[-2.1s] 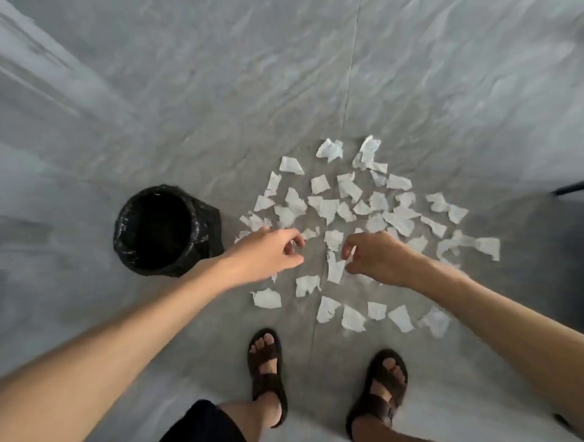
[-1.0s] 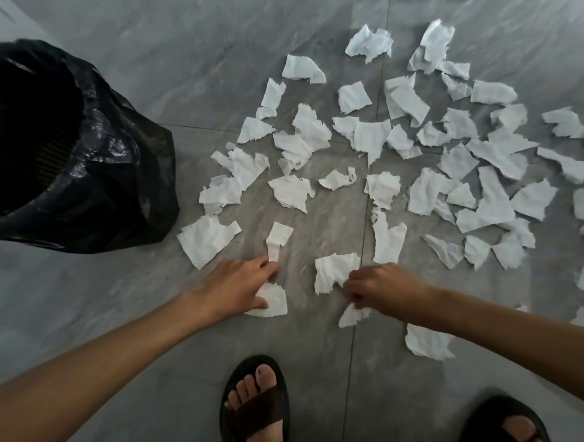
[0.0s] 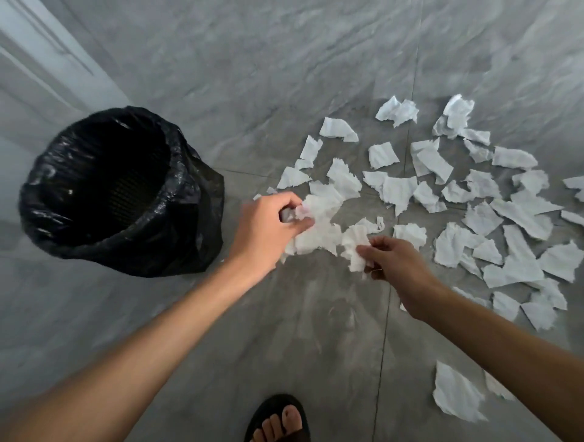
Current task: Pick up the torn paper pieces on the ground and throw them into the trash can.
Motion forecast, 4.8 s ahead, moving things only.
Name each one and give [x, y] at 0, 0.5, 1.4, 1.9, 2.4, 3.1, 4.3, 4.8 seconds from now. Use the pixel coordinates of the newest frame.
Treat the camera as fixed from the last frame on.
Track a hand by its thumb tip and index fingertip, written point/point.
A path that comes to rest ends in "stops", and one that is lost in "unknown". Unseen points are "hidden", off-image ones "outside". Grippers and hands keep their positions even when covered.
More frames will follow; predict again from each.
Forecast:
torn white paper scraps: [310, 228] [103, 168] [151, 203] [151, 203] hidden hidden hidden hidden
torn white paper scraps: [356, 244] [183, 144] hidden hidden hidden hidden hidden hidden
torn white paper scraps: [244, 276] [244, 276] [244, 276] [253, 278] [280, 236] [177, 140] hidden hidden
torn white paper scraps: [324, 235] [324, 235] [318, 235] [348, 228] [355, 236] [284, 188] hidden hidden
torn white paper scraps: [261, 235] [261, 235] [261, 235] [261, 235] [261, 235] [261, 235] [261, 235] [272, 241]
left hand: [310, 215]/[299, 214] [94, 158]/[88, 153] [247, 222]/[253, 210] [247, 275]/[246, 272] [273, 235]/[271, 235] [179, 140]/[173, 132] [278, 210]/[281, 191] [266, 240]/[266, 238]
right hand: [354, 246]/[356, 249] [198, 150]/[204, 148] [310, 241]/[305, 226] [340, 222]/[340, 215] [349, 226]/[355, 230] [273, 181]/[276, 189] [329, 213]/[325, 210] [329, 193]/[330, 185]

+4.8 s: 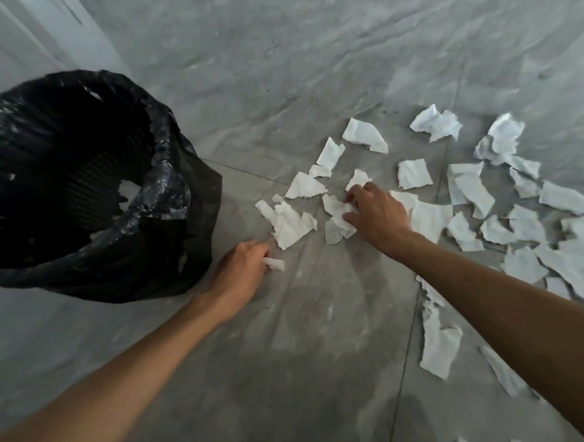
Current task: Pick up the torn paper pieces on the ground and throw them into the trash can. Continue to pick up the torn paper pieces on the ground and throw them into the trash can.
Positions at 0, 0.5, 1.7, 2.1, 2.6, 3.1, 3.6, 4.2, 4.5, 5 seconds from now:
torn white paper scraps: [274, 264] [309, 225] [88, 200] hidden hidden hidden hidden hidden hidden hidden
torn white paper scraps: [339, 217] [358, 221] [81, 144] hidden hidden hidden hidden hidden hidden hidden
torn white paper scraps: [305, 187] [305, 187] [305, 187] [305, 187] [305, 187] [313, 186] [337, 158] [322, 174] [150, 94] hidden
torn white paper scraps: [362, 198] [362, 198] [362, 198] [362, 198] [362, 198] [352, 196] [376, 202] [386, 212] [269, 159] [63, 133]
left hand: [266, 262]/[266, 259] [302, 233]/[299, 231] [62, 211]/[73, 189] [85, 164]/[102, 120] [294, 200]/[300, 181] [309, 193]/[310, 178] [332, 175]/[333, 170] [316, 168]/[323, 163] [156, 87]/[156, 79] [67, 192]/[27, 128]
right hand: [349, 212]/[350, 202] [372, 210]/[375, 211] [86, 135]/[83, 128] [235, 183]/[224, 170] [337, 284]/[330, 268] [361, 211]/[358, 207] [380, 207]/[381, 204] [383, 213]/[384, 213] [278, 162]/[277, 162] [84, 140]/[101, 128]

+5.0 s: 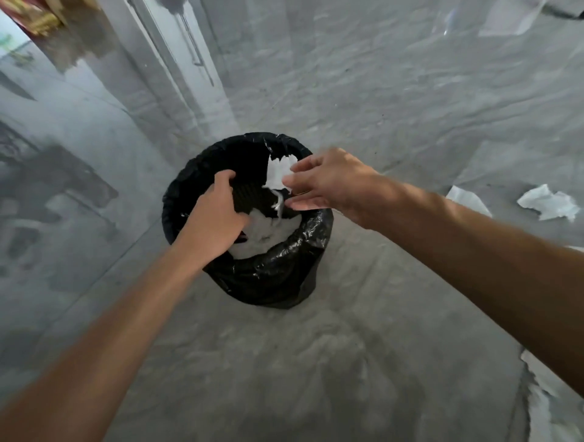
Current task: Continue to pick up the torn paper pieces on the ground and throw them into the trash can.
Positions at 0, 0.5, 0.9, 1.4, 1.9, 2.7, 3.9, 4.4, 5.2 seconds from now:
torn white paper scraps: [549, 365] [549, 365] [549, 365] [560, 381] [539, 440] outside hidden hidden hidden
torn white paper scraps: [468, 200] [468, 200] [468, 200] [468, 200] [468, 200] [468, 200] [468, 200] [468, 200] [535, 250]
torn white paper scraps: [529, 294] [529, 294] [529, 294] [529, 294] [529, 294] [529, 294] [529, 294] [529, 294] [556, 314]
left hand: [247, 213]/[237, 168] [516, 264]/[513, 221] outside [582, 385]/[579, 373] outside/[570, 429] outside [331, 145]/[348, 138] [476, 206]/[483, 192] [528, 241]/[529, 240]
right hand: [287, 183]/[291, 175] [558, 296]/[538, 281] outside outside outside outside [408, 177]/[397, 174] [529, 304]/[530, 286] [562, 306]/[568, 308]

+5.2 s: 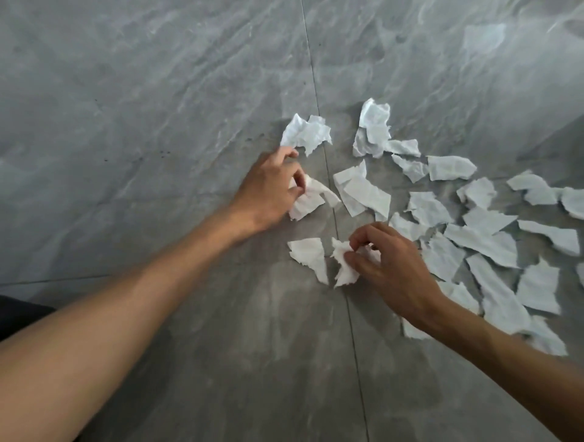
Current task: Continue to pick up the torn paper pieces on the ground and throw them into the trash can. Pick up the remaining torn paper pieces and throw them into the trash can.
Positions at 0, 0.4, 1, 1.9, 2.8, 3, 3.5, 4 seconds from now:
trash can with black liner: [18, 312] [18, 312] [18, 312] [18, 312] [18, 312] [18, 312] [166, 259] [167, 254]
torn white paper scraps: [312, 194] [311, 199] [361, 255] [273, 279] outside hidden hidden hidden
torn white paper scraps: [347, 262] [305, 266] [417, 280] [342, 325] hidden hidden hidden hidden
left hand: [299, 190]/[300, 188] [289, 201]/[290, 198] [340, 251]/[363, 218] [240, 291]/[241, 287] outside outside outside [260, 243]/[274, 221]
right hand: [346, 253]/[351, 252] [309, 266]/[308, 263] [419, 273]/[421, 256] [338, 316]/[334, 311] outside outside [126, 280]/[136, 307] [360, 267]/[348, 263]

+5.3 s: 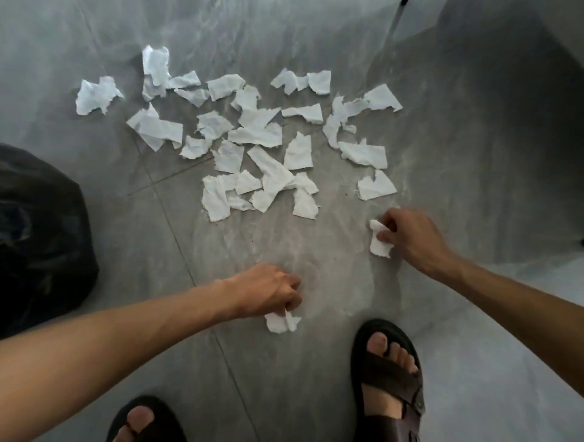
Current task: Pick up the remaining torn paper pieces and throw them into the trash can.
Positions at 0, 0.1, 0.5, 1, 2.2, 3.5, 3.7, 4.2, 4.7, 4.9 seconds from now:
torn white paper scraps: [282, 322] [280, 318] [233, 210] [216, 186] hidden hidden hidden hidden hidden hidden
torn white paper scraps: [381, 239] [378, 239] [320, 229] [287, 216] outside hidden hidden hidden hidden hidden
torn white paper scraps: hidden hidden hidden hidden [123, 185] [238, 189] [231, 168] [239, 169] outside outside
torn white paper scraps: [271, 178] [271, 178] [271, 178] [271, 178] [271, 178] [271, 178] [263, 195] [299, 159] [174, 137] [35, 110]
left hand: [285, 306]/[287, 303] [286, 298]/[285, 296] [230, 212]/[226, 207] [201, 184]/[197, 178] outside [229, 193]/[229, 189] [227, 176]/[224, 170] [228, 172]/[232, 169] [28, 55]/[19, 46] outside
right hand: [381, 236]/[382, 228] [377, 234]/[380, 231] [317, 221]/[318, 214] [287, 206]/[285, 204] outside [295, 196]/[295, 193] [274, 185]/[274, 186] [298, 162]/[300, 157] [157, 143]/[162, 148] outside

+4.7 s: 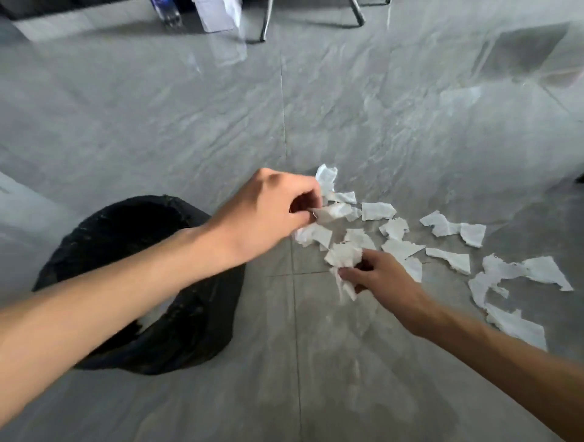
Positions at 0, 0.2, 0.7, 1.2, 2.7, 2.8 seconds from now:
torn white paper scraps: [328, 215] [175, 214] hidden hidden hidden hidden
torn white paper scraps: [344, 264] [274, 234] [156, 262] hidden hidden hidden
torn white paper scraps: [398, 267] [398, 267] [398, 267] [398, 267] [424, 279] [418, 277]
torn white paper scraps: [517, 327] [517, 327] [517, 327] [517, 327] [495, 304] [487, 294]
left hand: [304, 216]/[304, 212] [181, 221]/[173, 215] [110, 252]/[122, 229] [313, 240]/[323, 227] [414, 284]/[410, 281] [407, 280]/[404, 277]
right hand: [336, 271]/[336, 273] [260, 239]/[256, 242] [157, 235]/[164, 228] [359, 257]/[352, 249] [505, 319]/[510, 315] [492, 309]/[494, 305]

